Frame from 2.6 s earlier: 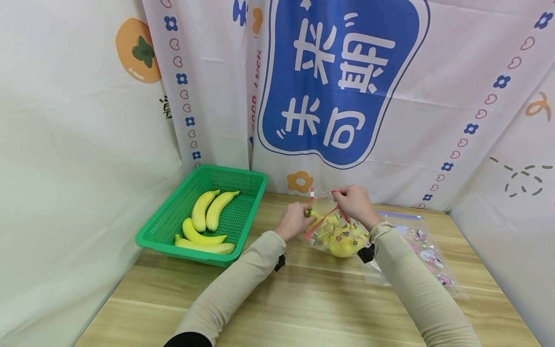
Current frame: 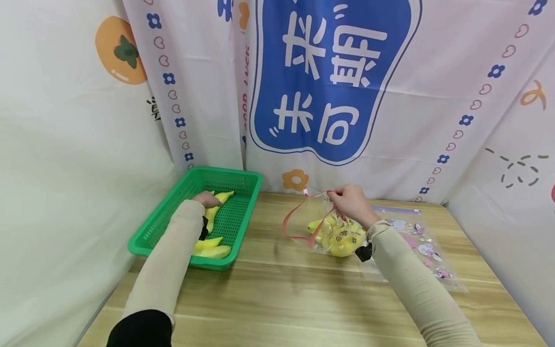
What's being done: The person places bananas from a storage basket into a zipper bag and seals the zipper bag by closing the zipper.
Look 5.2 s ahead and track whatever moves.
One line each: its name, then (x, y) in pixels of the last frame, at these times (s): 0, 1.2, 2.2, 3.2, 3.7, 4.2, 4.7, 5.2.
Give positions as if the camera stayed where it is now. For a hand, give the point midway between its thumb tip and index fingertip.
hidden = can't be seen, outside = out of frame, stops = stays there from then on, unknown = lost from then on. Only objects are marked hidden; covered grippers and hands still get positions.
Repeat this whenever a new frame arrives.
yellow banana: (213, 209) (219, 210) (219, 212) (223, 194) (247, 195) (262, 200) (278, 208) (294, 209)
left hand: (210, 200) (212, 214) (215, 215) (217, 199) (233, 197) (249, 200) (261, 211) (280, 212)

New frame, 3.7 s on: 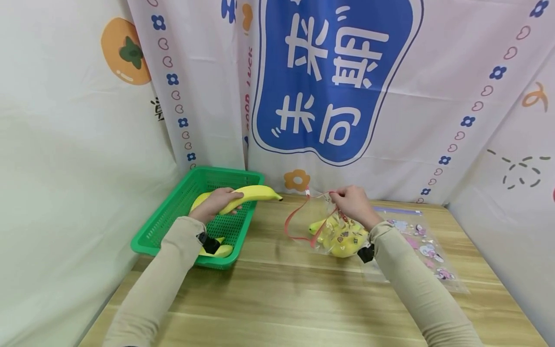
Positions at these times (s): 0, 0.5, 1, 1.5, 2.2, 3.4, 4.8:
yellow banana: (250, 194) (267, 199) (283, 207) (298, 208) (313, 214) (320, 223) (323, 222)
left hand: (236, 196) (251, 200) (263, 210) (281, 211) (292, 215) (302, 221) (307, 226)

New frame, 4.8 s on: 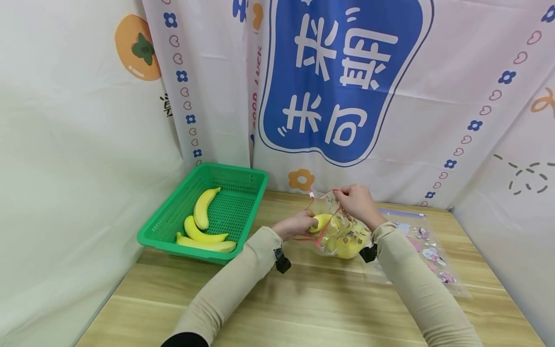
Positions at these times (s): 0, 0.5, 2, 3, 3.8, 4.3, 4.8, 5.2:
clear Mickey bag with red zipper: (338, 227) (339, 227) (336, 223) (336, 208) (319, 207) (317, 209) (314, 215) (312, 217)
left hand: (311, 225) (310, 222) (314, 238) (318, 192) (306, 176) (289, 175) (276, 173) (273, 176)
right hand: (329, 199) (329, 198) (331, 191) (342, 181) (350, 176) (350, 185) (352, 189) (352, 190)

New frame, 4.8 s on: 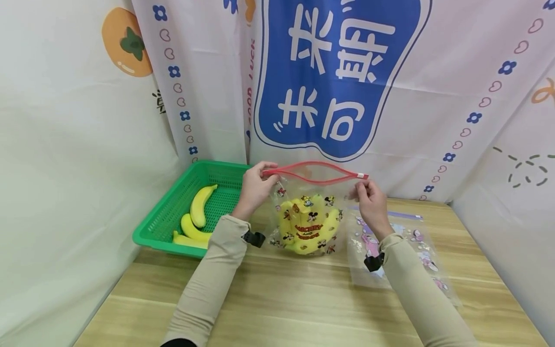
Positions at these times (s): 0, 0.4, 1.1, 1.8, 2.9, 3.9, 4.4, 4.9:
clear Mickey bag with red zipper: (310, 212) (309, 215) (306, 220) (309, 220) (315, 224) stops
left hand: (272, 171) (268, 173) (260, 177) (279, 177) (335, 184) (337, 185) (331, 187) (326, 187)

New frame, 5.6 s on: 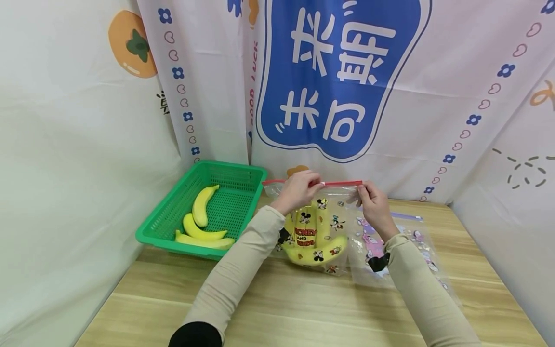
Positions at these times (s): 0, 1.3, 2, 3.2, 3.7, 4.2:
clear Mickey bag with red zipper: (314, 227) (319, 227) (322, 228) (309, 205) (306, 189) (310, 181)
left hand: (315, 188) (294, 187) (276, 185) (261, 163) (264, 149) (267, 145)
right hand: (348, 189) (355, 189) (357, 190) (347, 173) (342, 159) (344, 155)

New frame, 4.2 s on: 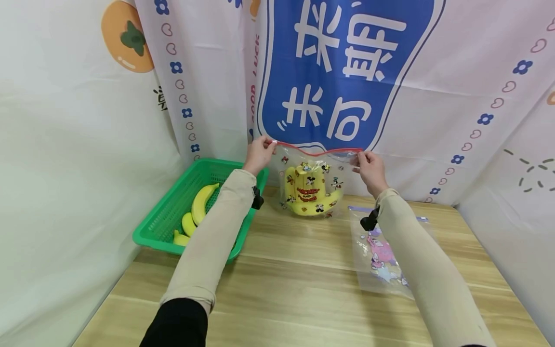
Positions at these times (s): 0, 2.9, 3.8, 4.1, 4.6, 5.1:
clear cartoon bag with purple zipper: (395, 250) hidden (407, 231) (398, 232) (374, 231) (365, 234)
left hand: (269, 144) (288, 226) (294, 224) (302, 223) (319, 225) (320, 232)

